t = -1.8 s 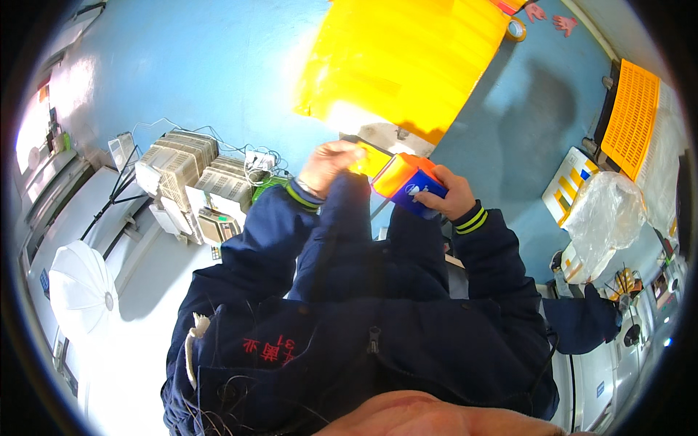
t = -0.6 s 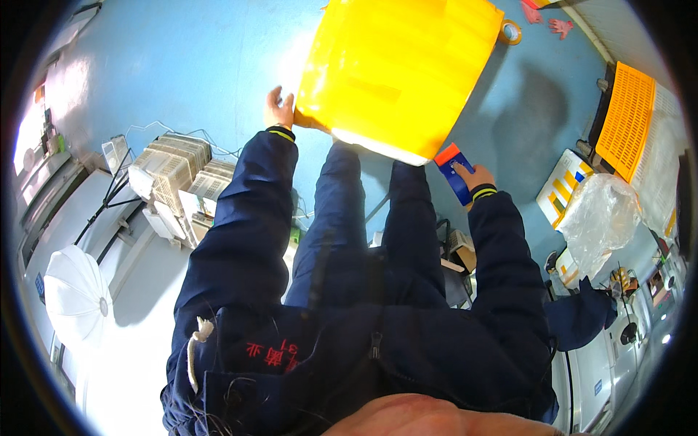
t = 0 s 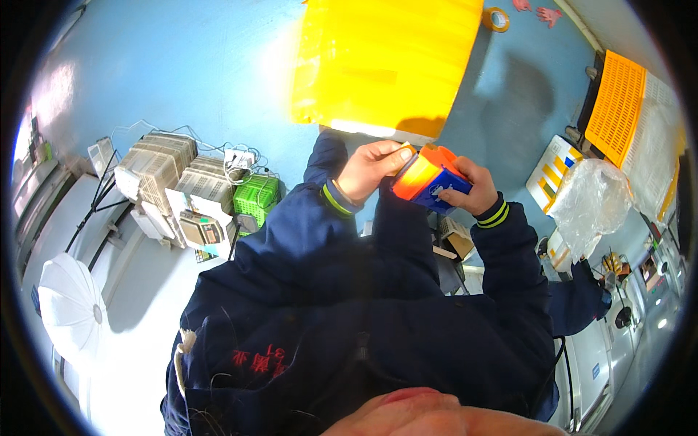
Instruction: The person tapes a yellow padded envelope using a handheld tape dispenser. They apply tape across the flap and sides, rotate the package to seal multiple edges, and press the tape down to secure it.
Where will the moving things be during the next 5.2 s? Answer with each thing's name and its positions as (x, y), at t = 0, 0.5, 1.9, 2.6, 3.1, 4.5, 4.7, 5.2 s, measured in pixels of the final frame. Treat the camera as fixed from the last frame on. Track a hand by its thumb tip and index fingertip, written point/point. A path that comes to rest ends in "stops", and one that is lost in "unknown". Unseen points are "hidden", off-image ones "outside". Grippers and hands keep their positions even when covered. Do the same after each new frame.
yellow tape-wrapped box: (384, 63) (384, 63) (382, 33) (375, 39) (371, 44) (417, 27) (399, 40) (375, 35)
blue and orange tape dispenser: (430, 179) (471, 152) (422, 160) (398, 162) (389, 166) (446, 159) (446, 163) (413, 160)
left hand: (402, 158)/(412, 156) (259, 111)/(265, 111) (264, 70)/(278, 66) (254, 57)/(265, 57) (251, 50)/(258, 50) (459, 37)/(474, 25) (311, 46)/(320, 27) (295, 71)/(270, 61)
right hand: (439, 194)/(443, 164) (469, 157)/(482, 142) (423, 158)/(425, 169) (397, 161)/(406, 167) (387, 163)/(398, 165) (452, 162)/(451, 168) (450, 164)/(450, 168) (415, 162)/(423, 166)

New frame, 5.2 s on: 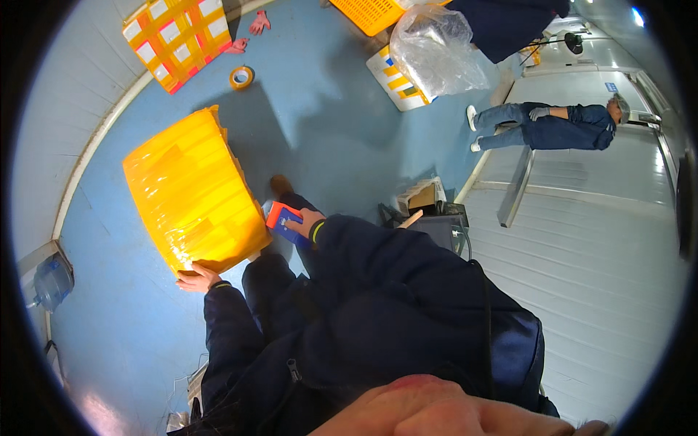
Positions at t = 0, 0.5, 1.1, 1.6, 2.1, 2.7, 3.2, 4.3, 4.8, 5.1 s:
yellow tape-wrapped box: (194, 196) (197, 189) (195, 194) (195, 194) (195, 194) (195, 194) (210, 207) (201, 213) (202, 209) (186, 214)
blue and orange tape dispenser: (288, 223) (279, 241) (248, 257) (258, 233) (264, 153) (271, 113) (247, 131) (229, 124) (307, 191) (287, 156)
left hand: (190, 263)/(175, 273) (180, 263)/(185, 259) (217, 261)/(238, 243) (255, 251)/(237, 240) (232, 140)/(238, 158) (197, 137)/(196, 132) (166, 147)/(156, 144) (145, 155)/(148, 160) (119, 175)/(118, 188) (117, 221)/(117, 228)
right hand: (286, 224)/(301, 216) (277, 245)/(291, 232) (255, 228)/(239, 240) (267, 239)/(262, 212) (289, 163)/(274, 134) (290, 114)/(274, 94) (260, 129)/(249, 112) (244, 124)/(236, 107) (322, 193)/(314, 171) (303, 165)/(300, 143)

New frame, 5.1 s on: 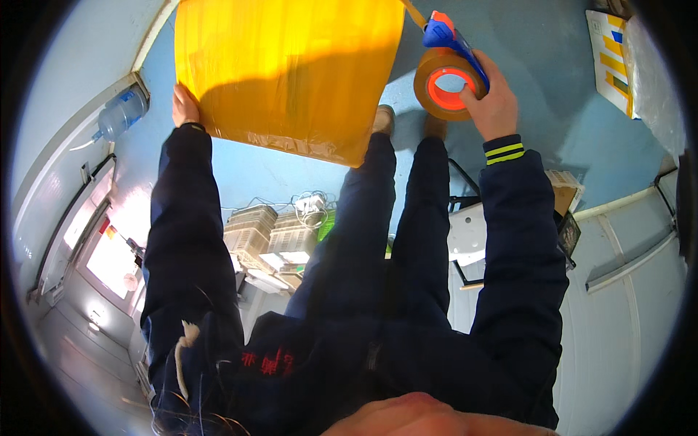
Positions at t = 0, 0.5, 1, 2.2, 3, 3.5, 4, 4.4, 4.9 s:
yellow tape-wrapped box: (286, 71) (265, 67) (265, 68) (284, 52) (288, 86) (278, 72) (287, 64) (281, 91) (275, 85)
blue and orange tape dispenser: (449, 69) (422, 143) (415, 182) (455, 167) (452, 144) (454, 151) (443, 123) (440, 145) (409, 131)
left hand: (176, 83)/(181, 85) (209, 140)/(220, 142) (326, 108)/(329, 99) (302, 109)/(323, 104) (187, 77)/(189, 72) (259, 139)/(263, 145) outside (203, 39)/(207, 28) (190, 96)/(186, 94)
right hand: (467, 94)/(478, 61) (424, 160)/(440, 130) (426, 196)/(433, 164) (452, 184)/(465, 154) (458, 161)/(468, 130) (455, 166)/(463, 136) (446, 139)/(456, 110) (445, 158)/(453, 128) (417, 143)/(422, 113)

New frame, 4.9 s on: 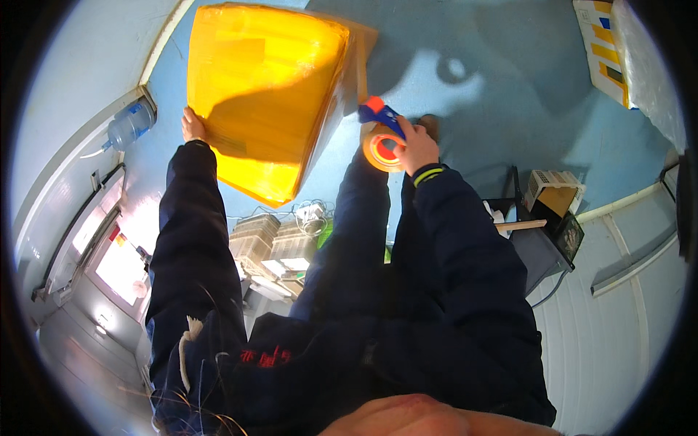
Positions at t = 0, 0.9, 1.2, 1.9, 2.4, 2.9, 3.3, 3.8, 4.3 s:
yellow tape-wrapped box: (270, 98) (279, 102) (282, 102) (279, 89) (256, 90) (249, 87) (246, 88) (232, 84) (257, 85)
blue and orange tape dispenser: (383, 135) (375, 106) (371, 129) (220, 118) (200, 118) stops
left hand: (190, 110)/(187, 108) (189, 107)/(189, 108) (193, 98)/(191, 99) (203, 104)/(203, 100) (206, 104)/(203, 99) (203, 91)/(199, 82) (185, 110)/(170, 117) (197, 80)/(177, 80) (209, 49)/(187, 39)
right hand: (398, 147)/(401, 118) (373, 85)/(359, 88) (367, 115)/(359, 111) (271, 131)/(266, 100) outside/(269, 8) (303, 9)/(290, 28) (348, 24)/(348, 25) (269, 50)/(273, 45) (329, 100)/(331, 96)

